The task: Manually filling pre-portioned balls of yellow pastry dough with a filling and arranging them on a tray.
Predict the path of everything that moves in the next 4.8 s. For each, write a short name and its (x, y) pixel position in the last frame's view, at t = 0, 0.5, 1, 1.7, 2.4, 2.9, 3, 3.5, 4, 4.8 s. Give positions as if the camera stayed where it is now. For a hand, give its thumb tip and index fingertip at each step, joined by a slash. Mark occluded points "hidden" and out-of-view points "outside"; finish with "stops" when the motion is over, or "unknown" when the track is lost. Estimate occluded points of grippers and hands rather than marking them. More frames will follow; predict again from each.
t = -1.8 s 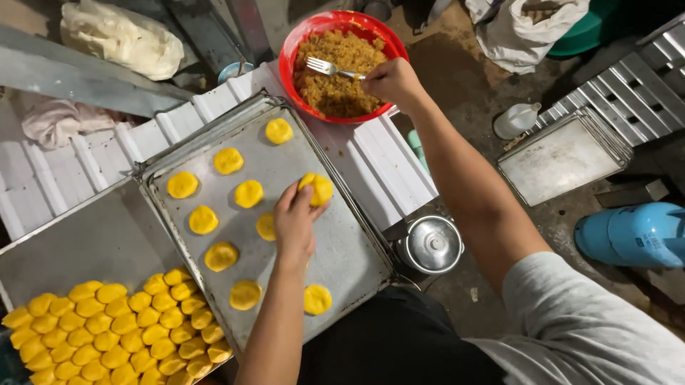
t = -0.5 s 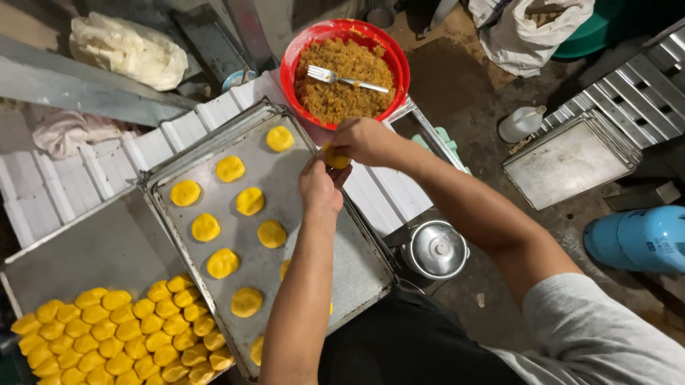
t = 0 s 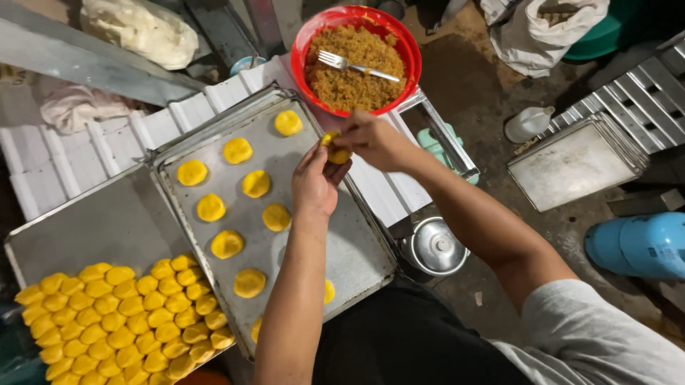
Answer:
yellow dough ball: (336, 149) (325, 173) (328, 221) (335, 237) (338, 226) (336, 238) (338, 240) (326, 208) (300, 168) (301, 168)
left hand: (322, 144)/(324, 137) (318, 190)/(317, 162) (330, 246)/(316, 202) (329, 252)/(336, 236) (337, 233)/(335, 228) (372, 286)/(351, 242) (369, 286)/(350, 241) (274, 277)/(274, 267) (247, 302)/(242, 291) (121, 267)/(112, 262)
right hand: (348, 147)/(336, 143) (359, 171)/(336, 171) (341, 244)/(325, 208) (339, 246)/(339, 243) (364, 198)/(362, 184) (360, 211)/(360, 197) (358, 212)/(358, 198) (334, 205)/(327, 197) (305, 165)/(304, 159) (340, 203)/(340, 178)

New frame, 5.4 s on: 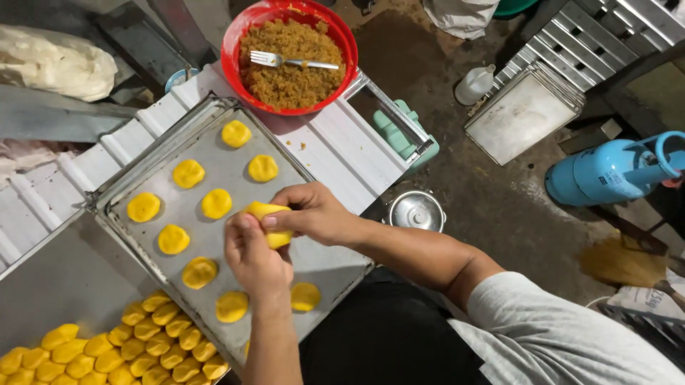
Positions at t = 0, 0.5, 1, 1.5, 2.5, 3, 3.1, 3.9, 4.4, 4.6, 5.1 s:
yellow dough ball: (270, 224) (264, 234) (276, 228) (276, 214) (272, 147) (264, 158) (261, 160) (261, 175) (266, 197) (258, 209) (298, 248)
left hand: (246, 219)/(253, 215) (268, 239)/(265, 231) (275, 231)/(267, 214) (273, 215)/(269, 204) (251, 148)/(260, 145) (238, 157)/(246, 151) (238, 158)/(247, 151) (231, 180)/(240, 167) (242, 209)/(247, 186) (269, 242)/(244, 197) (297, 256)/(290, 241)
right hand: (269, 226)/(269, 221) (300, 95)/(293, 82) (291, 87)/(296, 88) (301, 84)/(299, 81) (289, 100)/(282, 90) (283, 141)/(274, 129) (270, 162)/(266, 147) (295, 66)/(285, 50) (263, 202)/(263, 189) (274, 213)/(260, 192) (300, 258)/(292, 241)

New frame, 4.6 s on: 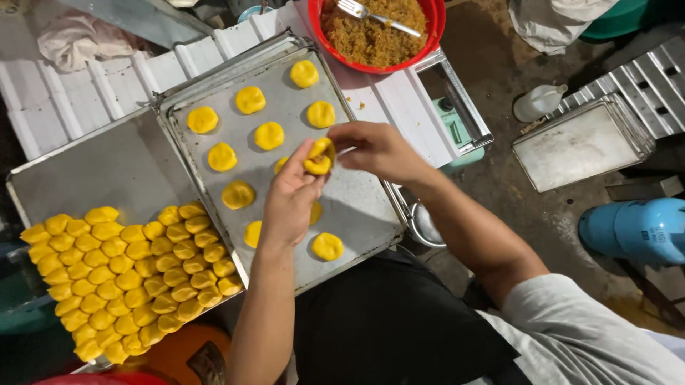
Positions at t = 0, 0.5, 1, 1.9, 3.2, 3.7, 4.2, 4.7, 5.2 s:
yellow dough ball: (319, 156) (351, 203) (355, 182) (351, 179) (332, 147) stops
yellow dough ball: (102, 215) (102, 215) (102, 215) (102, 215) hidden (91, 191) (300, 156) (336, 158) (296, 169)
left hand: (323, 189)/(312, 140) (346, 210)/(344, 194) (346, 197)/(354, 187) (380, 227)/(361, 183) (149, 186)/(143, 171) (96, 194)/(93, 192) (287, 172)/(289, 160) (324, 173)/(322, 164) (293, 180)/(294, 165)
right hand: (339, 162)/(332, 137) (355, 211)/(352, 193) (361, 192)/(356, 188) (379, 179)/(378, 167) (365, 148)/(357, 144) (353, 155)/(348, 146) (296, 174)/(296, 158) (370, 133)/(359, 115) (375, 45)/(378, 48)

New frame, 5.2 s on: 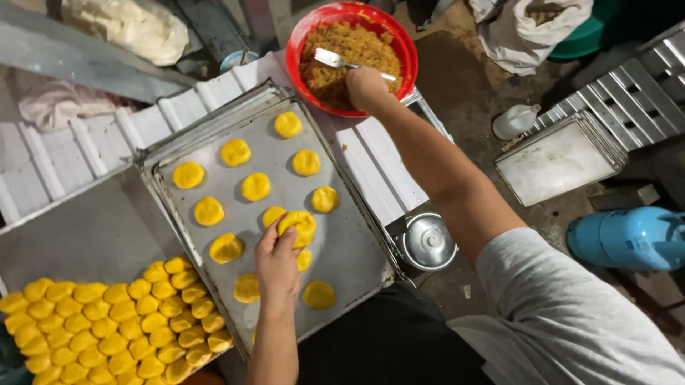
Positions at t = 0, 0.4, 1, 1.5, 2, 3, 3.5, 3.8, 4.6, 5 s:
yellow dough ball: (296, 228) (317, 208) (328, 173) (325, 192) (325, 196) (337, 246) (341, 229) (340, 236) (338, 232) (329, 247)
left hand: (292, 232)/(291, 215) (306, 207)/(308, 195) (310, 163)/(314, 157) (301, 178)/(312, 170) (320, 228)/(315, 179) (330, 259)/(335, 236) (326, 238)/(333, 221) (330, 243)/(325, 230) (356, 278)/(341, 238) (201, 283)/(190, 270)
right hand: (356, 88)/(360, 91) (362, 89)/(359, 86) (345, 154)/(343, 139) (328, 189)/(323, 184) (403, 95)/(395, 91) (337, 248)/(340, 249) (343, 239)/(341, 236) (368, 221)/(365, 214) (369, 224)/(368, 217) (346, 249)/(344, 236)

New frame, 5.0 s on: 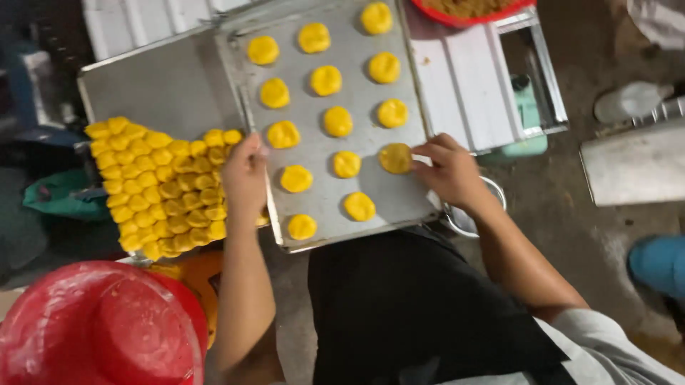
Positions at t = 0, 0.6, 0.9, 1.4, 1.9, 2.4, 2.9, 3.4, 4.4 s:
yellow dough ball: (214, 138) (225, 109) (233, 87) (387, 122) (391, 149) (379, 172) (385, 178) (384, 151) (366, 129)
left hand: (267, 155)/(260, 139) (245, 133)/(247, 126) (238, 98)/(236, 98) (361, 98)/(365, 117) (390, 156)/(385, 142) (381, 167)/(373, 155) (387, 168)/(376, 161) (377, 147)/(371, 133) (353, 133)/(358, 119)
right hand: (411, 167)/(412, 153) (384, 158)/(385, 146) (366, 143)/(372, 115) (383, 135)/(387, 131) (463, 20)/(467, 11) (428, 2)/(435, 7) unknown

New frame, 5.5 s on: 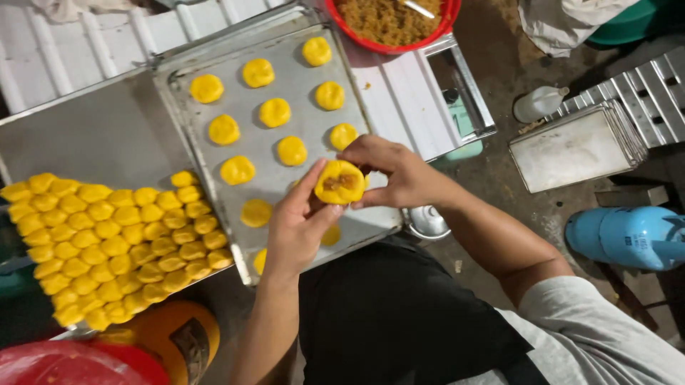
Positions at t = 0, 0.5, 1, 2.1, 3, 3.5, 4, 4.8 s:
yellow dough ball: (332, 168) (332, 168) (332, 168) (332, 168) (358, 170) stops
yellow dough ball: (340, 183) (356, 205) (365, 185) (363, 199) (370, 208) stops
metal fork: (414, 6) (414, 6) (414, 6) (414, 6) (414, 6) (414, 6) outside outside
left hand: (338, 214)/(318, 164) (361, 220)/(355, 195) (355, 195)/(361, 174) (379, 258)/(379, 208) (360, 165)/(360, 159) (317, 149)/(318, 130) (217, 229)/(208, 225) (297, 98)/(286, 71)
right hand: (355, 208)/(338, 158) (364, 209)/(366, 208) (372, 187)/(370, 187) (407, 160)/(412, 153) (392, 163)/(391, 154) (437, 27)/(437, 22) outside/(414, 0) (433, 13)/(426, 6)

